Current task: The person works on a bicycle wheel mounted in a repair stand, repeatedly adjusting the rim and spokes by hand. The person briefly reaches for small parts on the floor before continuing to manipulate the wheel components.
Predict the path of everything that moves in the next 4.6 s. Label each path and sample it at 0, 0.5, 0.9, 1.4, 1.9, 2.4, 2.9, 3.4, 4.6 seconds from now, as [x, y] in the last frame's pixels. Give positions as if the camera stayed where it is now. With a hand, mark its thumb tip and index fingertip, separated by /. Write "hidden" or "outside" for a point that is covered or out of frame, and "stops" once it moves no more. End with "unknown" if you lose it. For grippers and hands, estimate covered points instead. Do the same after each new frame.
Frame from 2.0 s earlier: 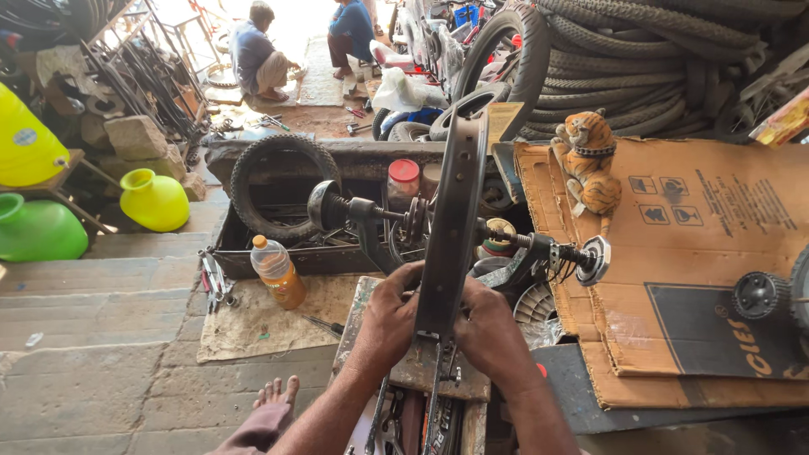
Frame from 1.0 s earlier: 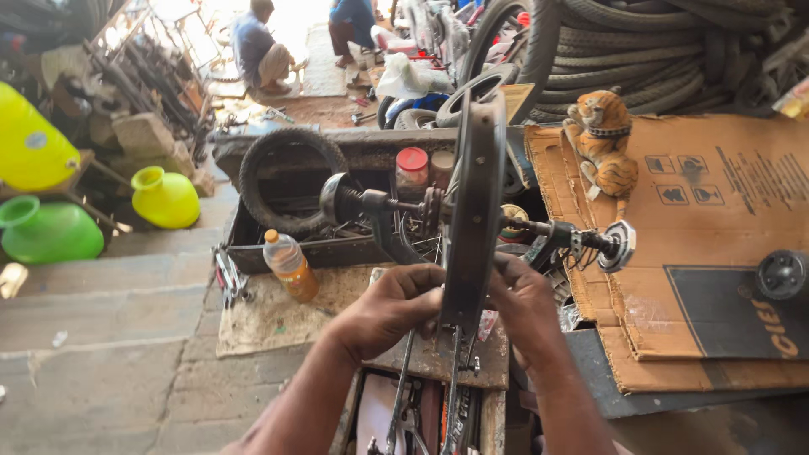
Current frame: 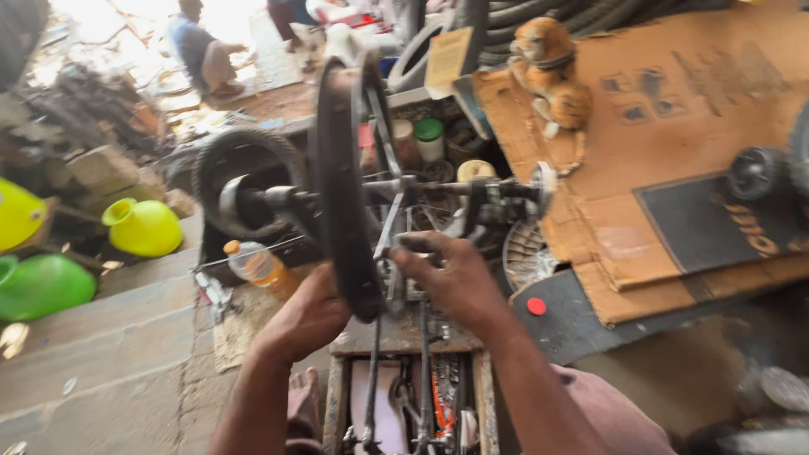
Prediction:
black spoked bicycle wheel: [356, 190] [416, 172] [411, 172] [414, 170] [414, 173] [407, 179] [410, 175] [392, 182] [379, 186]
small metal spoke wrench: [397, 244] [409, 249] [417, 253] [413, 257] [409, 260] [405, 264] hidden hidden hidden
left hand: [371, 286]/[378, 279] [404, 258]/[395, 246] [367, 264]/[403, 238] [401, 259]/[391, 251] [391, 260]/[386, 248] [366, 267]/[400, 265] [399, 257]/[387, 255] [367, 254]/[373, 237] [366, 281]/[384, 256]
right hand: [395, 255]/[402, 242] [439, 237]/[434, 244] [441, 226]/[433, 225] [431, 256]/[427, 251] [418, 271]/[420, 262] [420, 273]/[416, 285] [433, 234]/[422, 235] [405, 250]/[405, 217] [409, 250]/[410, 208]

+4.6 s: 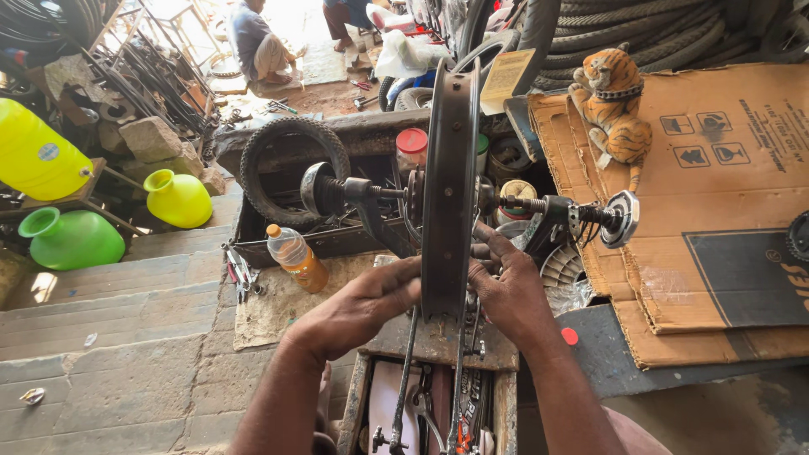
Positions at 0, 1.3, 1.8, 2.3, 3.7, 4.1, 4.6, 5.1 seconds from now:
left hand: [430, 285]/[446, 263] [457, 286]/[453, 257] [440, 269]/[436, 251] [413, 248]/[417, 247] [442, 305]/[429, 276] [441, 308]/[425, 279] [431, 314]/[423, 293] [429, 345]/[417, 304]
right hand: [466, 261]/[470, 219] [475, 263]/[468, 262] [456, 280]/[450, 265] [473, 257]/[472, 246] [476, 268]/[478, 251] stops

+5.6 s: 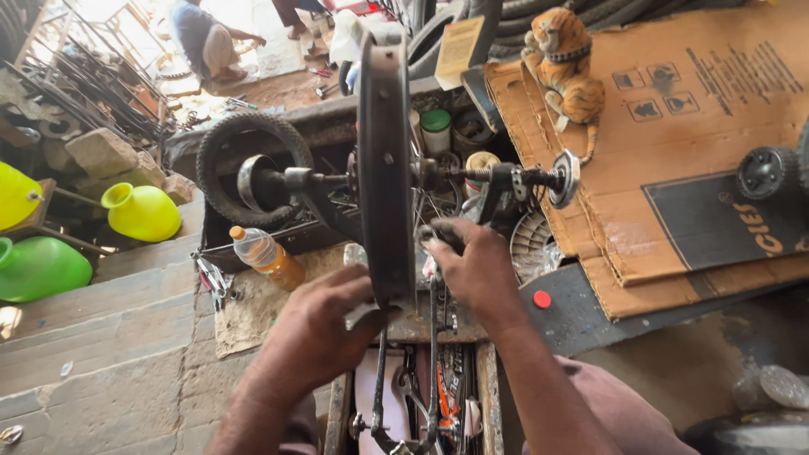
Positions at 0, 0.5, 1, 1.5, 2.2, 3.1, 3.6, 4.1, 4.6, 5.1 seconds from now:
black spoked bicycle wheel: [387, 172] [397, 169] [401, 170] [409, 168] [411, 168] [412, 167] [423, 163] [402, 167] [395, 169] [412, 167]
left hand: [391, 312]/[397, 298] [398, 239]/[406, 235] [397, 240]/[384, 230] [397, 235]/[387, 238] [396, 233]/[393, 230] [396, 234]/[390, 231] [400, 232]/[400, 229] [388, 230]/[398, 218] [401, 237]/[415, 243] [393, 227]/[404, 223]
right hand: [432, 243]/[433, 223] [414, 247]/[411, 230] [417, 248]/[402, 229] [413, 251]/[406, 235] [418, 258]/[411, 236] [415, 251]/[412, 241] [426, 260]/[425, 252] [443, 234]/[442, 217] [414, 253]/[417, 230] [406, 257]/[415, 241]

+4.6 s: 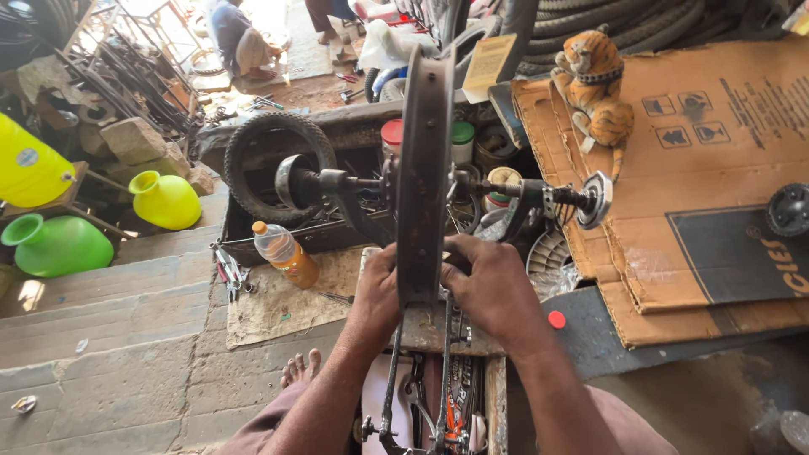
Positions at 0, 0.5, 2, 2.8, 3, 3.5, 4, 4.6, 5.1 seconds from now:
black spoked bicycle wheel: [423, 181] [441, 180] [452, 175] [459, 171] [460, 171] [420, 175] [411, 177] [415, 177] [419, 174]
left hand: [425, 248]/[437, 255] [418, 237]/[427, 234] [423, 236]/[421, 238] [423, 233]/[430, 237] [425, 230]/[430, 230] [412, 246]/[405, 233] [412, 255]/[414, 259] [417, 253]/[410, 237] [414, 250]/[405, 234]
right hand: [436, 265]/[440, 243] [429, 269]/[438, 254] [438, 270]/[444, 258] [440, 270]/[453, 258] [442, 271]/[446, 259] [446, 259]/[434, 240] [436, 256]/[441, 231] [437, 256]/[428, 240] [438, 258]/[429, 244]

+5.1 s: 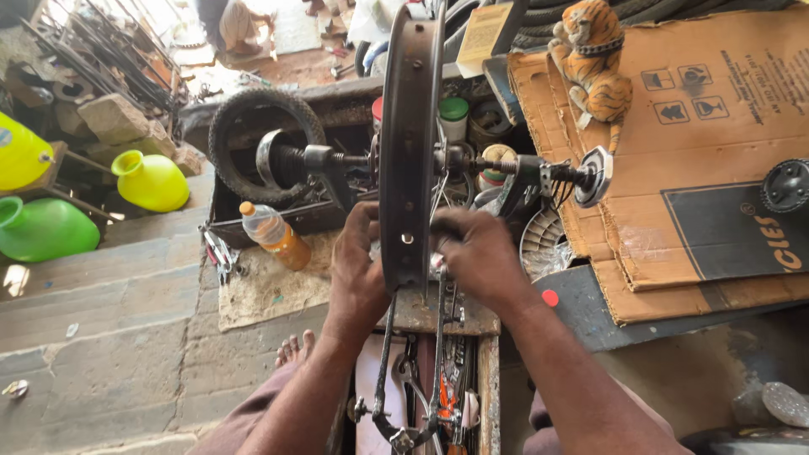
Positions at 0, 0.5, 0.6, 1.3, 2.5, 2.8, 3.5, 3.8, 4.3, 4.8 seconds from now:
black spoked bicycle wheel: [411, 152] [409, 154] [413, 151] [425, 150] [421, 153] [423, 154] [429, 157] [427, 157] [412, 158] [416, 157]
left hand: [407, 231]/[397, 214] [407, 234]/[402, 216] [408, 232]/[406, 215] [406, 222]/[401, 211] [403, 233]/[414, 229] [410, 236]/[413, 227] [411, 230]/[414, 217] [414, 229]/[404, 226] [420, 253]/[398, 222] [418, 243]/[420, 242]
right hand: [431, 238]/[422, 224] [425, 241]/[415, 226] [434, 239]/[426, 227] [435, 236]/[424, 221] [431, 253]/[418, 236] [435, 254]/[428, 229] [432, 246]/[429, 227] [440, 254]/[426, 225] [440, 234]/[438, 224] [432, 245]/[424, 231]

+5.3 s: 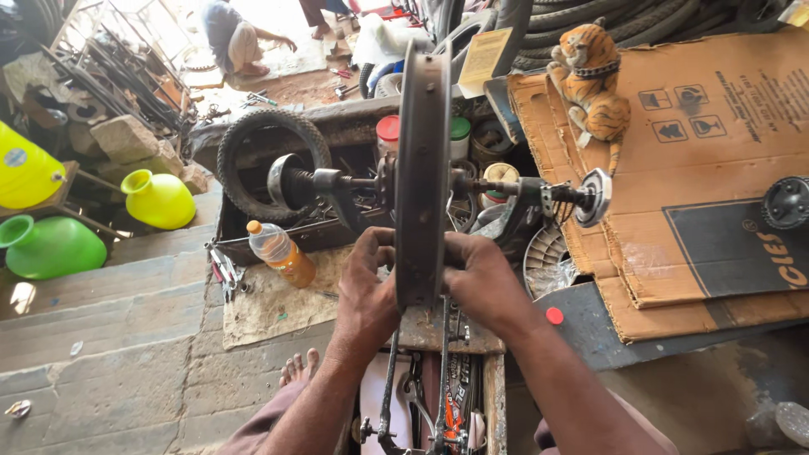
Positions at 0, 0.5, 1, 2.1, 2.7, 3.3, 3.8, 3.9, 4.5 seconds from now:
black spoked bicycle wheel: [422, 176] [426, 177] [418, 176] [421, 178] [423, 178] [424, 176] [412, 178] [414, 179] [398, 179]
small metal spoke wrench: hidden hidden [448, 226] hidden hidden hidden [453, 243] stops
left hand: [418, 255]/[403, 242] [416, 255]/[410, 240] [406, 248]/[399, 230] [422, 256]/[420, 242] [423, 252]/[418, 234] [420, 250]/[419, 237] [374, 227]/[384, 225] [368, 226]/[382, 225] [393, 333]/[392, 293]
right hand: [431, 267]/[418, 247] [441, 269]/[432, 248] [449, 238]/[447, 220] [438, 268]/[434, 237] [438, 269]/[434, 249] [441, 275]/[434, 250] [456, 245]/[457, 226] [453, 251]/[455, 231] [450, 250]/[451, 231]

